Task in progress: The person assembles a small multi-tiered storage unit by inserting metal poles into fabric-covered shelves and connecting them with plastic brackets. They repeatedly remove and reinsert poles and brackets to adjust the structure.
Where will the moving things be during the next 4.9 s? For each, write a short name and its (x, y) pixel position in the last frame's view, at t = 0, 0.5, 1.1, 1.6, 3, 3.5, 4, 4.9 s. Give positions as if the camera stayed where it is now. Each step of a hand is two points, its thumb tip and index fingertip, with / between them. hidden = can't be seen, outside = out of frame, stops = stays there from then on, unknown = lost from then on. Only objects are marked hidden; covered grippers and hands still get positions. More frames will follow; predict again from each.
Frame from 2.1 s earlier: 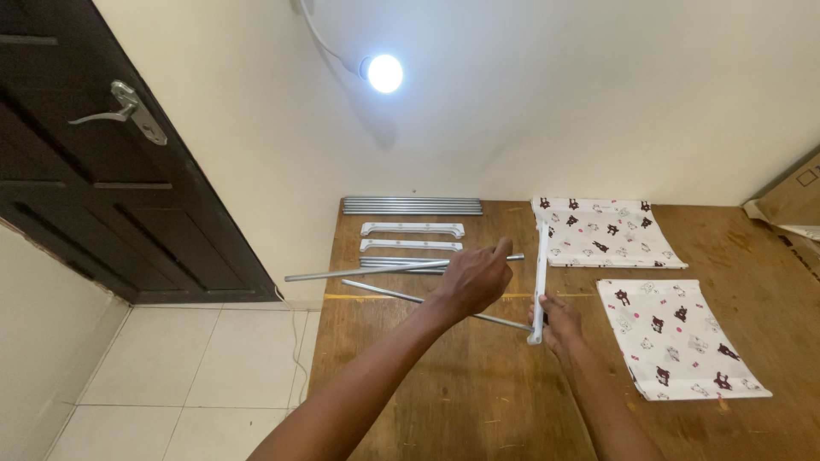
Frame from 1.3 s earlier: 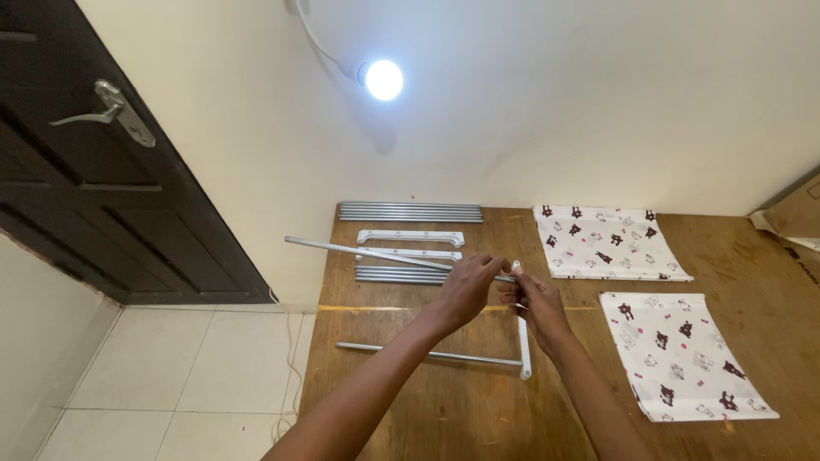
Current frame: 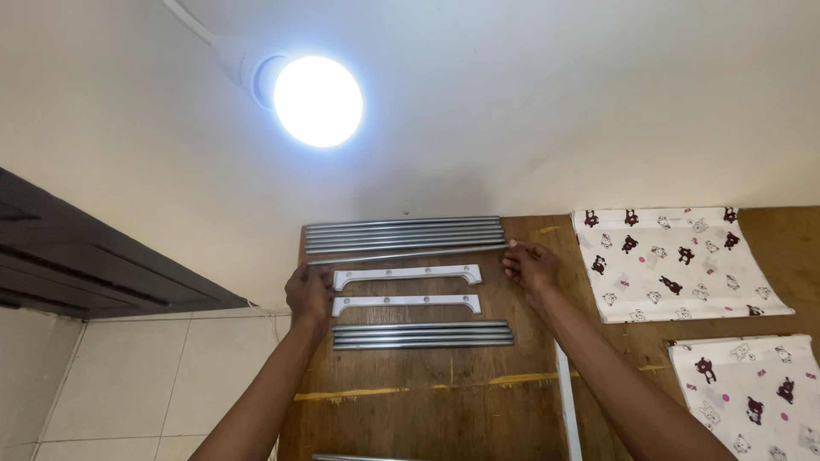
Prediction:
long silver metal pole: (410, 254) (382, 243) stops
long silver metal pole: (372, 458) (372, 458) outside outside outside outside (364, 459) (386, 247)
white plastic bracket: (566, 400) (566, 400) (540, 373) (574, 334) (512, 354) (538, 381) stops
left hand: (317, 270)/(309, 260) (308, 273)/(313, 263) (372, 457)/(380, 436) (487, 433)/(499, 428) outside (463, 420)/(464, 403) (264, 374)/(233, 351) (281, 257)/(279, 249)
right hand: (508, 246)/(512, 245) (509, 262)/(509, 242) (545, 404)/(547, 405) (592, 397)/(577, 391) (520, 417)/(538, 403) (548, 412)/(537, 398) (565, 358)/(555, 346) (507, 238)/(503, 236)

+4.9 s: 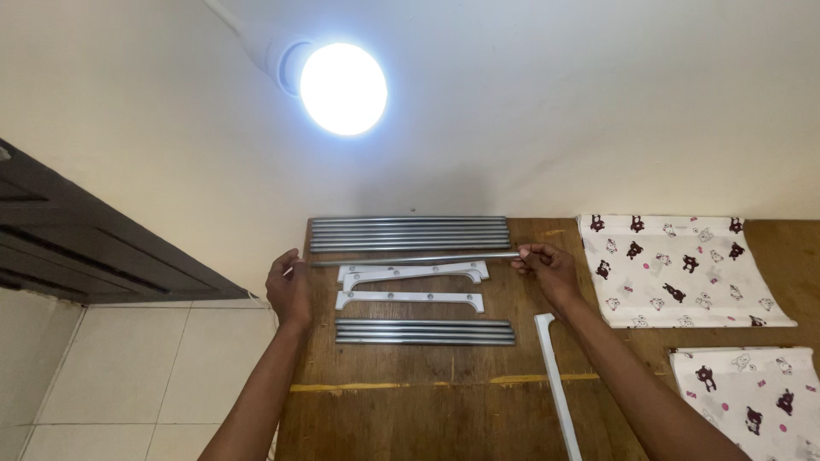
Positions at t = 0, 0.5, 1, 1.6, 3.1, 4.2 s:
long silver metal pole: (413, 259) (407, 245) (396, 254) stops
white plastic bracket: (557, 388) (557, 388) (557, 388) (538, 383) (400, 296) (419, 275)
left hand: (301, 261)/(298, 253) (318, 256)/(316, 249) (350, 284)/(343, 264) (380, 315)/(377, 302) (333, 313)/(323, 295) (291, 426)/(291, 376)
right hand: (524, 251)/(519, 249) (512, 240)/(513, 242) (477, 276)/(481, 263) (518, 345)/(535, 335) (476, 307)/(474, 295) (563, 382)/(564, 338)

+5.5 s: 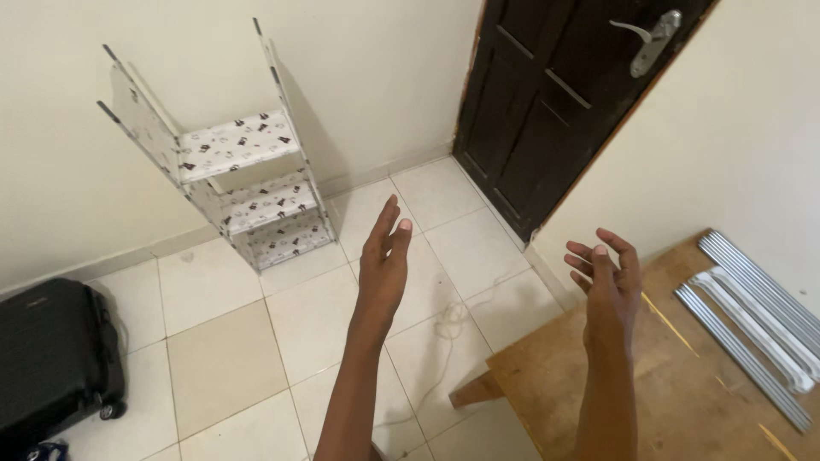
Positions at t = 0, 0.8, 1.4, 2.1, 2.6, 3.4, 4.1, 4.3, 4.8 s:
bear-print fabric side panel: (277, 85) (277, 85) (277, 85) (278, 80) (273, 66) outside outside outside outside
left hand: (406, 221)/(393, 197) (172, 130)/(156, 118) (184, 57)/(173, 56) (257, 135)/(254, 136) (265, 170)/(265, 165) (271, 92)/(270, 94) outside outside outside
right hand: (596, 248)/(595, 234) (316, 98)/(326, 87) (289, 36)/(291, 34) (277, 66)/(284, 75) (268, 52)/(278, 66) outside outside outside outside

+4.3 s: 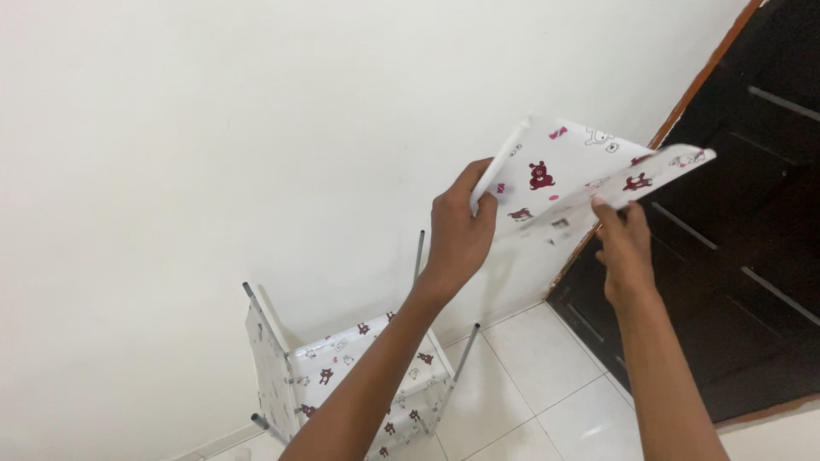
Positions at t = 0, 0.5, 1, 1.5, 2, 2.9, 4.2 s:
bear-print fabric side panel: (577, 175) (596, 240) (713, 371) outside outside hidden hidden
left hand: (483, 198)/(495, 169) (508, 217)/(493, 216) (586, 351)/(585, 338) outside outside unknown
right hand: (594, 199)/(619, 196) (675, 286)/(683, 279) outside outside unknown

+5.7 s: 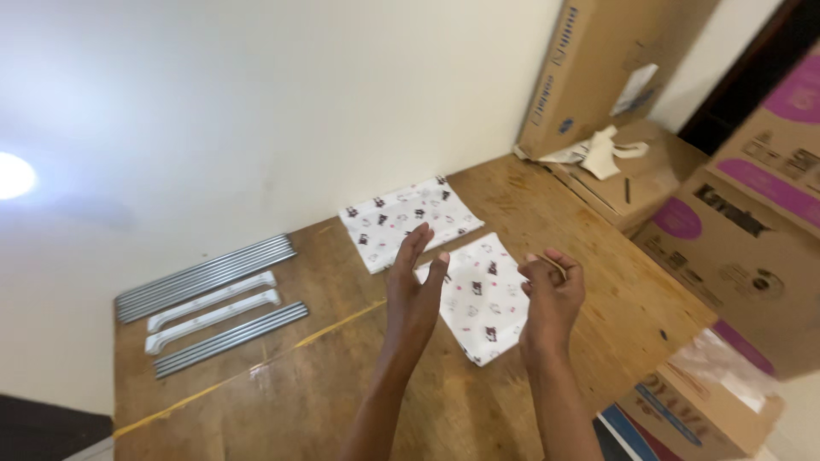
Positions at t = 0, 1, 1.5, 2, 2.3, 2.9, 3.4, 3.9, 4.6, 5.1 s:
right hand: (532, 261)/(546, 255) outside unknown

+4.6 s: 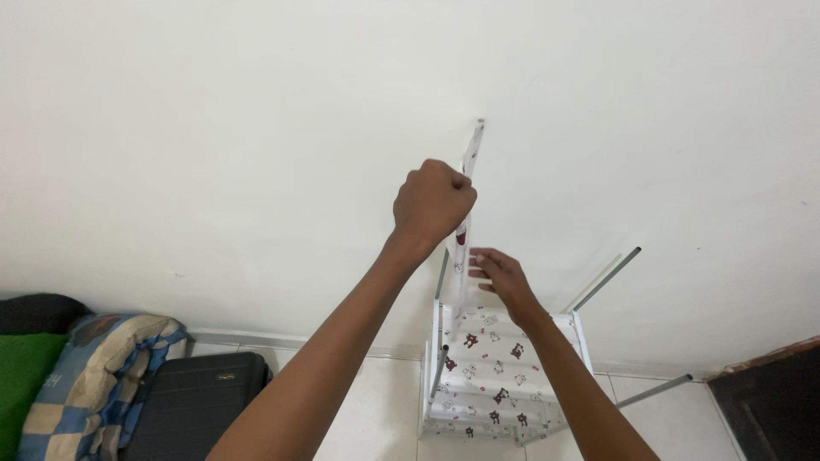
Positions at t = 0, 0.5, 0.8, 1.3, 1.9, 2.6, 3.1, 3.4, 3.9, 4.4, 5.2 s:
bear-print fabric side panel: (464, 230) (559, 203) (694, 291) outside hidden hidden hidden hidden hidden hidden hidden
left hand: (464, 193)/(465, 191) (515, 139)/(480, 101) (566, 261)/(520, 237) outside outside unknown
right hand: (483, 255)/(471, 254) (591, 234)/(585, 228) (788, 313)/(789, 297) outside unknown

